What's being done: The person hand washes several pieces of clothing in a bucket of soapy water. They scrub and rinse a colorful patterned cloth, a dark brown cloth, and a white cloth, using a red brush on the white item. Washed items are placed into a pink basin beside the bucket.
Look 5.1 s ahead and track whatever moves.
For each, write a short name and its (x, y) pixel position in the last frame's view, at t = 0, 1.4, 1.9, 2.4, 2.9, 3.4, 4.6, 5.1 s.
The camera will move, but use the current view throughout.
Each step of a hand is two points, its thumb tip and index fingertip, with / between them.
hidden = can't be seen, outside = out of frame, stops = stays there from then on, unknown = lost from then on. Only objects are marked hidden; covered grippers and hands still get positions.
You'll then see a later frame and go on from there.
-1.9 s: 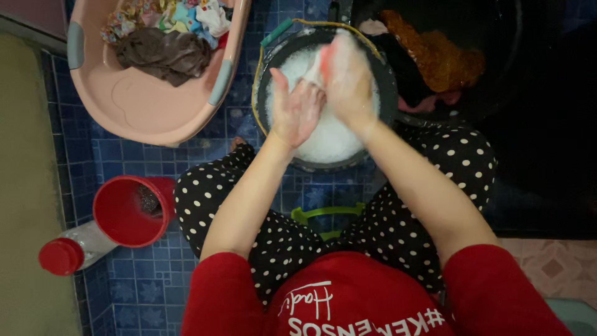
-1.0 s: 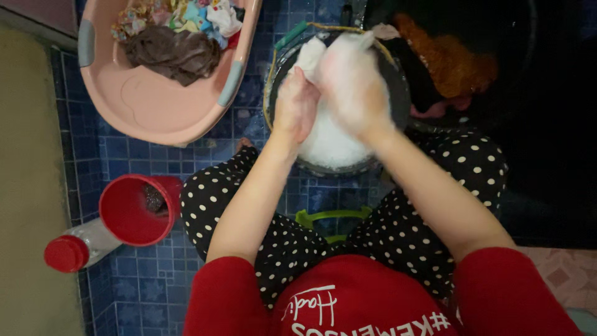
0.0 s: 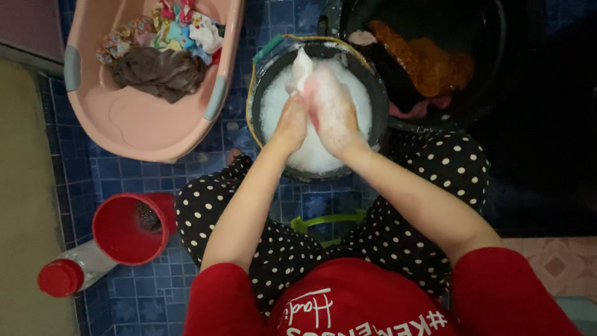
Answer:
small white cloth: (300, 71) (306, 82) (314, 64) (311, 57) (308, 79) (313, 76) (295, 74) (304, 70)
red scrub brush: (312, 105) (318, 68) (328, 73) (309, 93) (330, 93) (340, 81) hidden (317, 79)
left hand: (319, 105)/(330, 90) (306, 93)/(318, 75) (302, 86)/(324, 75) (296, 71)/(300, 53) (304, 77)/(295, 56) (307, 76)/(310, 74) (279, 72)/(280, 51) (313, 86)/(310, 73)
right hand: (328, 63)/(330, 67) (326, 46)/(321, 57) (325, 64)/(324, 52) (317, 75)/(314, 59) (339, 62)/(326, 65) (356, 61)/(338, 49) (321, 135)/(325, 131) (316, 73)/(320, 45)

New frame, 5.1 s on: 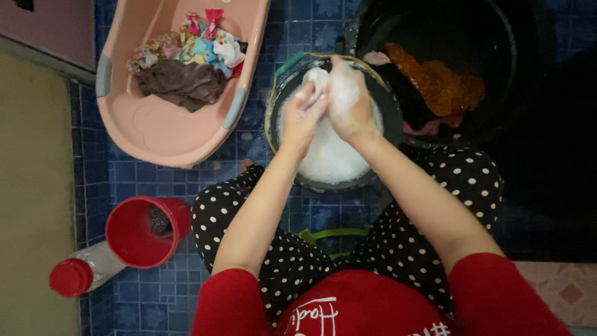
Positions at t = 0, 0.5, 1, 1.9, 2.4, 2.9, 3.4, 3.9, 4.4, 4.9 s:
small white cloth: (316, 83) (328, 103) (322, 94) (312, 93) (338, 115) (307, 103) (296, 96) (296, 84) (322, 112) (303, 99)
red scrub brush: (329, 92) (341, 84) (333, 95) (323, 116) (343, 91) (354, 122) (333, 105) (316, 91) (334, 83) (319, 109)
left hand: (324, 99)/(322, 86) (323, 92)/(327, 100) (332, 102)/(334, 98) (322, 92)/(322, 94) (336, 103)/(338, 102) (293, 93)/(292, 92) (282, 89)/(289, 73) (300, 90)/(307, 82) (323, 108)/(326, 105) (317, 98)/(317, 99)
right hand: (329, 86)/(334, 61) (337, 81)/(345, 65) (339, 87)/(344, 86) (339, 83)/(346, 80) (348, 64)/(341, 67) (343, 110)/(329, 113) (327, 124)/(334, 116) (316, 94)/(327, 80) (334, 73)/(338, 70) (327, 89)/(336, 76)

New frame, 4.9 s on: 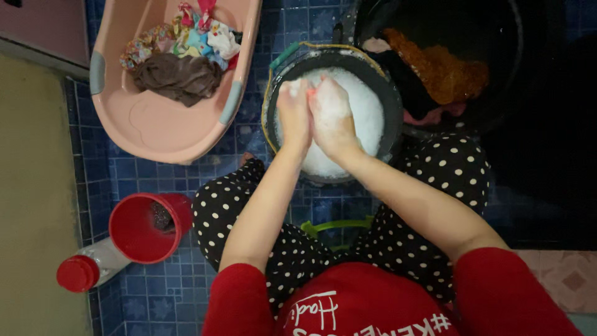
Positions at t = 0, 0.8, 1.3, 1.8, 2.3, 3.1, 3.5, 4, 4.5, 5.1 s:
small white cloth: (298, 88) (322, 97) (292, 84) (318, 89) (299, 88) (313, 87) (306, 91) (318, 97) (320, 98) (315, 98)
red scrub brush: (313, 98) (334, 74) (308, 95) (333, 69) (315, 94) (331, 78) (315, 116) (337, 79) (354, 73) (329, 65)
left hand: (312, 86)/(313, 87) (320, 92)/(318, 90) (307, 84)/(310, 87) (315, 84)/(317, 86) (313, 85)/(317, 90) (309, 84)/(318, 89) (308, 82)/(314, 85) (291, 72)/(315, 85) (269, 68)/(322, 81) (260, 73)/(329, 59)
right hand: (321, 77)/(330, 62) (324, 71)/(333, 73) (317, 74)/(321, 65) (329, 64)/(336, 53) (320, 72)/(330, 69) (333, 68)/(338, 47) (335, 70)/(341, 55) (344, 61)/(343, 50) (366, 49)/(363, 30) (325, 74)/(333, 42)

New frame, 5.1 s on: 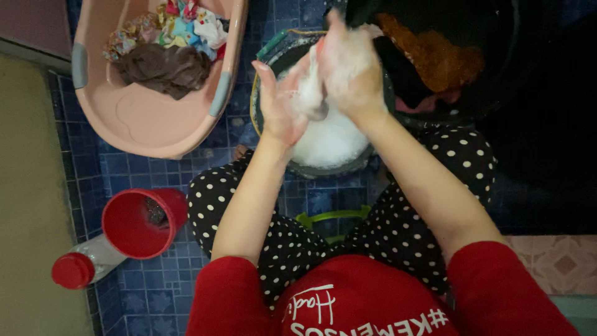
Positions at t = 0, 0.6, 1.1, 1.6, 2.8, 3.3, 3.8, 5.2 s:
small white cloth: (309, 91) (304, 96) (302, 87) (306, 97) (308, 103) (332, 95) (307, 82) (309, 87)
red scrub brush: (322, 56) (313, 87) (308, 93) (317, 82) (358, 58) (363, 60) hidden (321, 93)
left hand: (251, 66)/(322, 49) (242, 68)/(319, 58) (237, 69)/(311, 51) (245, 69)/(298, 37) (247, 70)/(299, 43) (323, 103)/(327, 99) (290, 80)/(296, 67) (310, 86)/(318, 88)
right hand: (318, 65)/(325, 30) (312, 90)/(314, 60) (313, 90)/(318, 61) (316, 81)/(322, 53) (362, 25)/(355, 23) (372, 39)/(346, 32) (315, 95)/(323, 88) (329, 78)/(332, 79)

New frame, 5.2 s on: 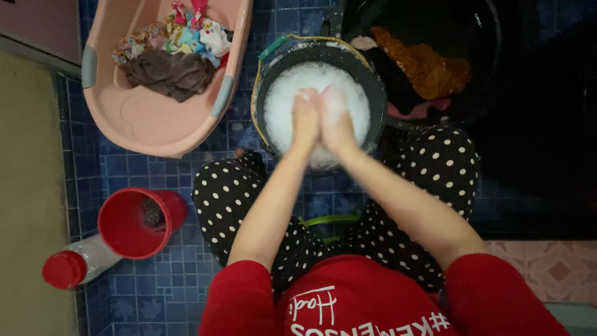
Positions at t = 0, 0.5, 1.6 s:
small white cloth: (309, 95) (308, 101) (323, 111)
red scrub brush: (321, 101) (321, 96) (332, 92)
left hand: (310, 94)/(317, 97) (315, 97)/(314, 98) (321, 102)/(323, 103)
right hand: (329, 87)/(332, 88) (324, 88)/(325, 91) (340, 78)/(335, 83)

